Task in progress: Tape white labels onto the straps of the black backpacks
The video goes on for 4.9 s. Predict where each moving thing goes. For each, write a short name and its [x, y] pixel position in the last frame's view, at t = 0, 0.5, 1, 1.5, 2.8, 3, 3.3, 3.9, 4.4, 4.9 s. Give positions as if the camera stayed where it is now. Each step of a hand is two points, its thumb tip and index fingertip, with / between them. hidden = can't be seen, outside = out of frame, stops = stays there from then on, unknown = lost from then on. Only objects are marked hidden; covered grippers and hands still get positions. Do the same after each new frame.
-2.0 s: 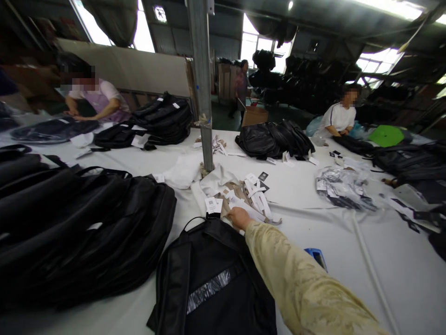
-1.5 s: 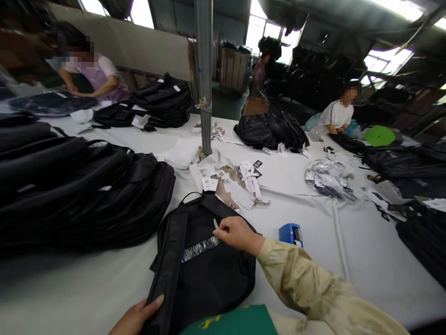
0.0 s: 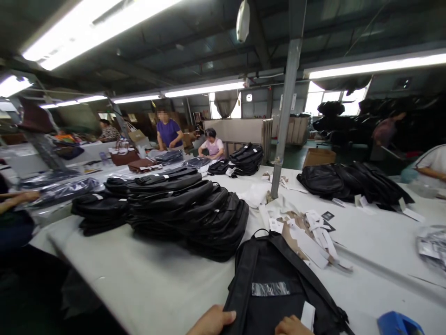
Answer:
black backpack: [279, 293] [280, 303] [279, 304] [278, 302] [280, 298] [279, 285] [282, 291] [277, 297] [275, 296] [272, 296]
white paper label with brown back: hidden [290, 286] [287, 308] [281, 322] [242, 319] [237, 310] [231, 299] [243, 303] [236, 305] [239, 307]
left hand: [239, 314]/[236, 318] [242, 316]/[241, 322] [245, 313]/[240, 320] [240, 307]/[239, 316] [242, 318]/[239, 328] [239, 315]/[238, 318] [243, 313]/[243, 318] [248, 315]/[247, 314] [240, 305]/[240, 319] [240, 307]/[239, 323]

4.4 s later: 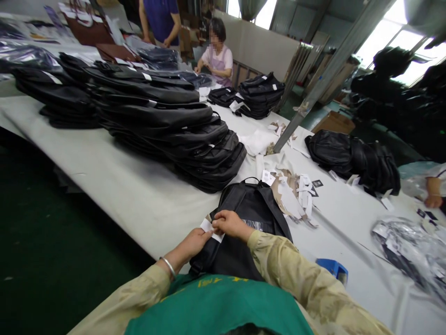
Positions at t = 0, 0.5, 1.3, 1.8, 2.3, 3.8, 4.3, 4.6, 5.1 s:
piece of clear tape: hidden hidden hidden hidden hidden hidden [335, 309] [327, 321] [257, 257]
right hand: [213, 222]/[213, 221] [206, 225]/[204, 224] [208, 223]/[207, 222] [208, 221]/[197, 216] [209, 234]/[207, 236] [348, 279]/[342, 275] [340, 312]/[339, 313] [329, 324]/[330, 327] [260, 263]/[259, 272]

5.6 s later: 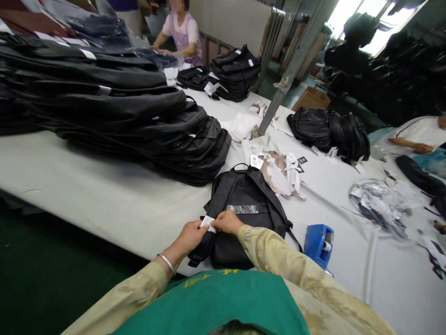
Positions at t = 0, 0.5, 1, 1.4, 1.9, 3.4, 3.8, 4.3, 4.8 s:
black backpack: [244, 216] [245, 214] [246, 215] [245, 213] [245, 216] [263, 238] [257, 228] [256, 221] [244, 214]
white paper label with brown back: [208, 223] [209, 223] [208, 218] [206, 217] [209, 219] hidden hidden hidden [189, 198]
left hand: [209, 225]/[209, 231] [209, 225]/[208, 231] [210, 221]/[209, 223] [212, 222]/[211, 226] [217, 218]/[213, 224] [270, 179]/[276, 181] [262, 170]/[268, 171] [257, 189]/[262, 192] [253, 234]/[253, 238]
right hand: [213, 224]/[215, 228] [209, 225]/[218, 230] [224, 218]/[226, 227] [206, 219]/[217, 222] [219, 219]/[223, 228] [289, 190]/[288, 176] [274, 207]/[271, 204] [260, 214]/[260, 213] [257, 217]/[250, 217]

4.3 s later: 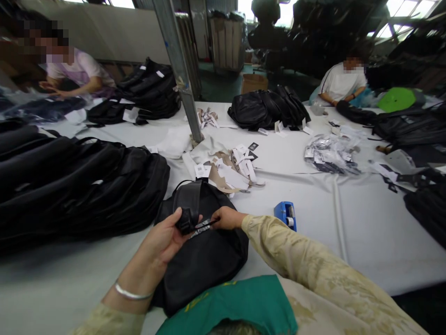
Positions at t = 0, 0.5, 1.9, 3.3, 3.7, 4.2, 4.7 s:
black backpack: [201, 244] [194, 239] [170, 247] [172, 255] [173, 253] [172, 252] [167, 259]
white paper label with brown back: hidden hidden [221, 185] [241, 225] [208, 287] [194, 273] [198, 272]
left hand: [183, 211]/[191, 211] [209, 257]/[210, 260] [183, 270]/[181, 268] [178, 268]/[180, 265] [177, 268]/[182, 267] [185, 274]/[187, 277] [182, 273]/[178, 278]
right hand: [212, 229]/[212, 227] [212, 233]/[206, 236] [218, 198]/[221, 187] [233, 231]/[232, 234] [212, 282]/[216, 284] [185, 267]/[183, 269] [204, 272]/[207, 272]

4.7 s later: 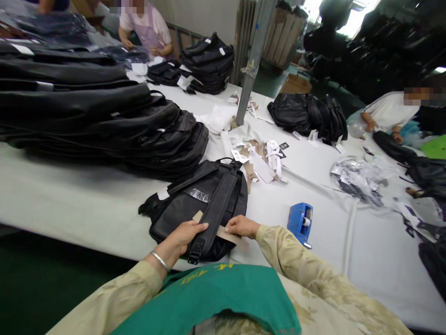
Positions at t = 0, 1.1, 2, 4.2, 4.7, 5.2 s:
white paper label with brown back: [219, 230] [205, 219] [203, 218] hidden hidden [215, 219]
piece of clear tape: hidden hidden hidden [309, 233] [279, 231] [250, 229]
right hand: [224, 232]/[226, 233] [223, 219]/[225, 220] [209, 212]/[209, 214] [307, 234]/[308, 237] unknown

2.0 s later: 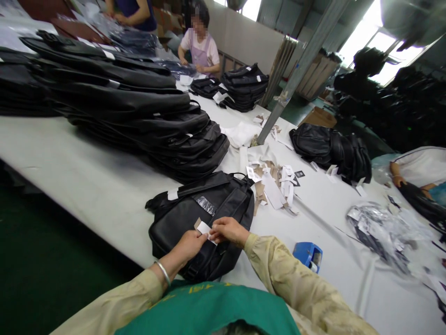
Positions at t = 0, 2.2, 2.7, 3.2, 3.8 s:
white paper label with brown back: [205, 230] hidden hidden [215, 234] [216, 238]
piece of clear tape: hidden [316, 284] [281, 270] [249, 258] [217, 237]
right hand: [211, 226]/[212, 227] [314, 284]/[315, 289] unknown

